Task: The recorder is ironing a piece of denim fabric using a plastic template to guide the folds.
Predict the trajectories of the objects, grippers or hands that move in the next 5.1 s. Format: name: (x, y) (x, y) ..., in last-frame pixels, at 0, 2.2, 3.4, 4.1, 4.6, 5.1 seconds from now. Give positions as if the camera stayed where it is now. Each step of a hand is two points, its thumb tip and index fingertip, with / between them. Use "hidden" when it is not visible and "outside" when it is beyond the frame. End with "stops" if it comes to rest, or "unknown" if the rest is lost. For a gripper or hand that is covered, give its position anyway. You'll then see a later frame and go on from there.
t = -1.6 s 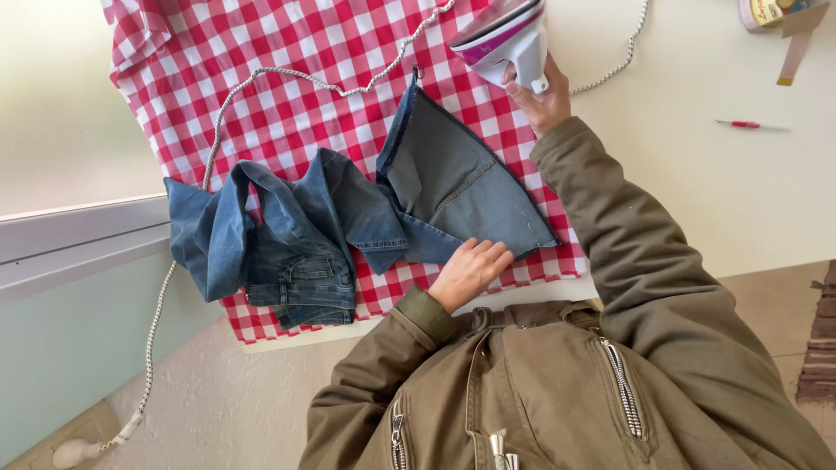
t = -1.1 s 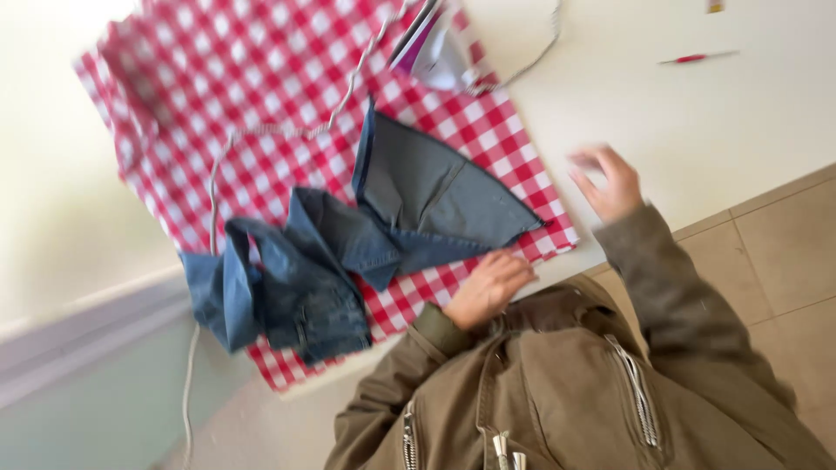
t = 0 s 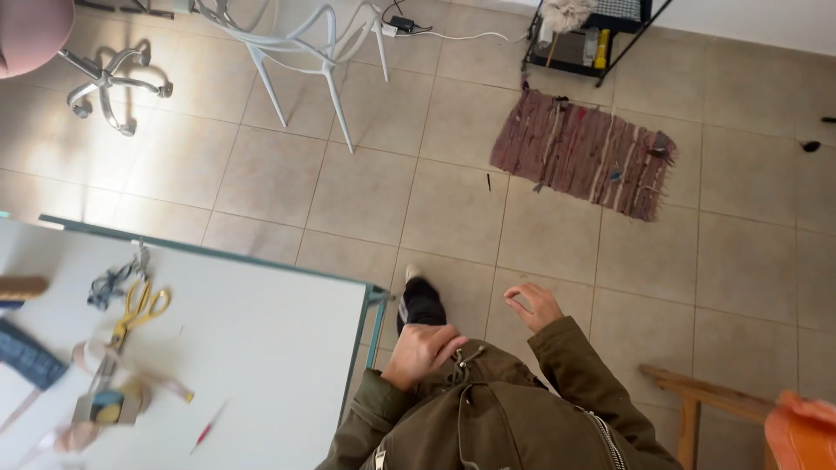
left hand: (464, 340)/(449, 343) outside outside outside outside outside
right hand: (509, 300)/(511, 294) outside/(493, 15) (477, 15)/(479, 35) (474, 18)/(477, 38) unknown

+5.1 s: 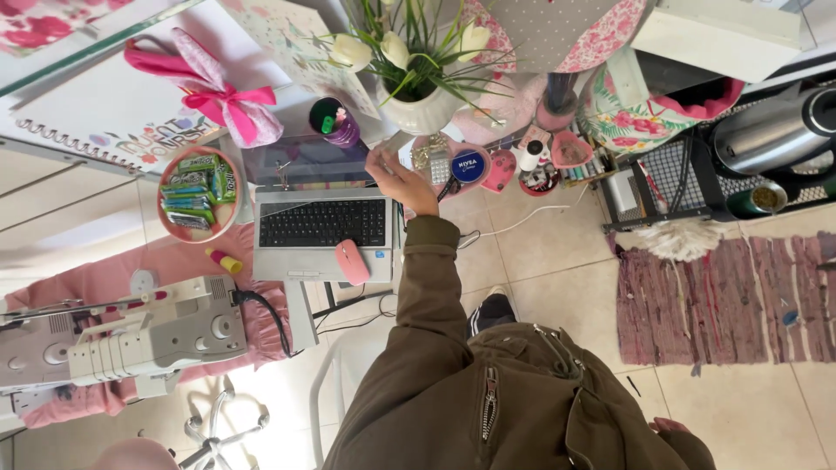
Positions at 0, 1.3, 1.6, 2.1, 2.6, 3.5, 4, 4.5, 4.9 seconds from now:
grey lined plastic template strip: (393, 144) outside outside outside outside outside hidden outside outside
left hand: (385, 153)/(381, 148) outside outside outside outside outside unknown
right hand: (643, 443)/(641, 442) outside outside outside outside outside outside outside outside

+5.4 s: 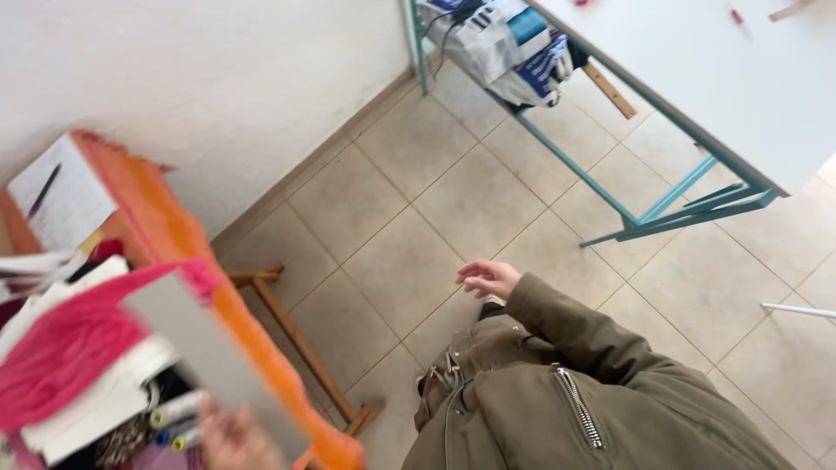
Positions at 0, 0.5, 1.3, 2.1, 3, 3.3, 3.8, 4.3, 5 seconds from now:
grey lined plastic template strip: (209, 359) (493, 47) outside outside outside outside outside outside outside
left hand: (288, 381)/(257, 364) (508, 82)/(501, 69) outside outside outside outside outside outside outside
right hand: (469, 279)/(460, 273) (533, 114)/(536, 92) outside outside outside outside outside outside outside

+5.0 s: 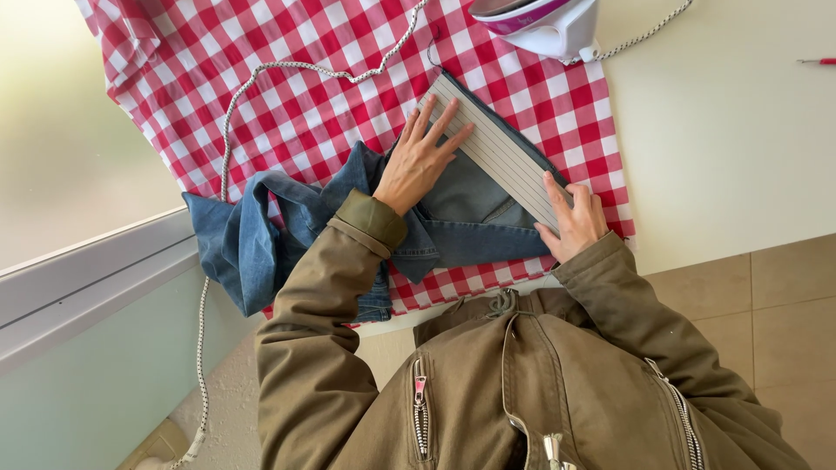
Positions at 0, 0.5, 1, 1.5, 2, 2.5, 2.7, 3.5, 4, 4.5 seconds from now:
grey lined plastic template strip: (496, 151) (499, 155) (491, 147) (491, 151) (485, 147) (478, 147) (475, 146) (473, 147) (468, 147) (468, 141)
left hand: (454, 158)/(474, 126) (456, 142)/(483, 117) (456, 149)/(479, 113) (456, 147)/(480, 116) (459, 135)/(474, 114) (453, 114)/(460, 105) (442, 111)/(449, 101) (432, 114)/(444, 95) (423, 107)/(435, 86) (423, 99)/(434, 82)
right hand: (540, 229)/(548, 173) (547, 180)/(550, 154) (501, 124)/(507, 108) (501, 125)/(508, 114) (495, 133)/(498, 127) (493, 138)/(491, 134) (492, 138)/(492, 136) (491, 142)/(489, 139) (476, 170)/(487, 138) (476, 164)/(484, 128)

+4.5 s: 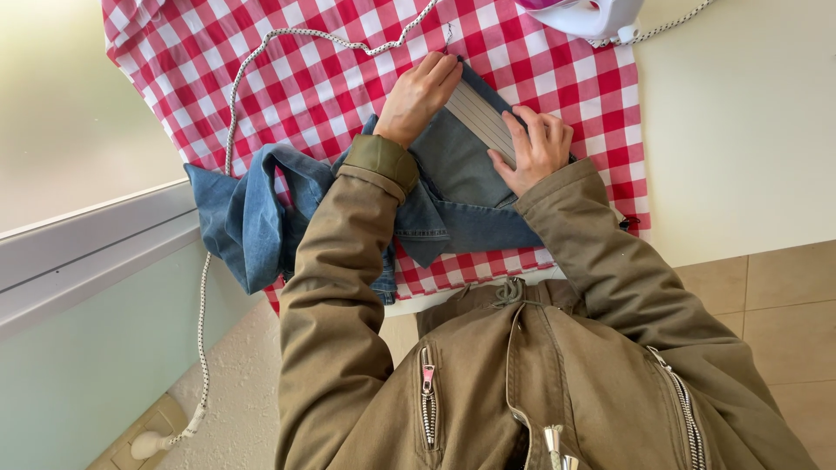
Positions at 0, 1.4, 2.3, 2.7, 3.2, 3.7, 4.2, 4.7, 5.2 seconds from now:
grey lined plastic template strip: (487, 128) (513, 145) (510, 152) (510, 153) (506, 151) (507, 149) (505, 148) (505, 139) (506, 141)
left hand: (444, 81)/(456, 63) (484, 144)/(498, 97) (481, 146)/(500, 109) (481, 143)/(503, 113) (480, 143)/(502, 113) (480, 143)/(500, 111) (481, 143)/(500, 108) stops
right hand: (494, 152)/(506, 114) (524, 172)/(541, 134) (533, 146)/(525, 137) (531, 146)/(523, 137) (522, 143)/(511, 129) (525, 141)/(512, 128) (516, 153)/(512, 131) (508, 165)/(519, 127) (507, 168)/(516, 133)

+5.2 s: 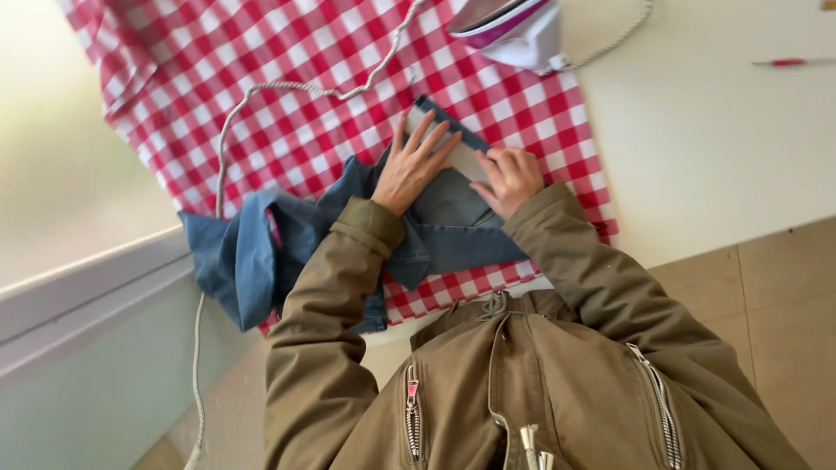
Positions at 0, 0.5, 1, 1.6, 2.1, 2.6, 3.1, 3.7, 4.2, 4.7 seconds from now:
grey lined plastic template strip: (469, 163) (467, 164) (467, 165) (471, 170) (472, 172) (469, 171) (470, 172) (472, 171) (473, 173) (485, 181)
right hand: (474, 188)/(476, 155) (474, 188)/(476, 154) (474, 188)/(476, 155) (484, 155)/(477, 149) (482, 157)/(476, 152) (478, 160)/(475, 157) (479, 163)/(479, 162) (474, 192)/(481, 162) (484, 180)/(481, 162) (498, 175)/(487, 156)

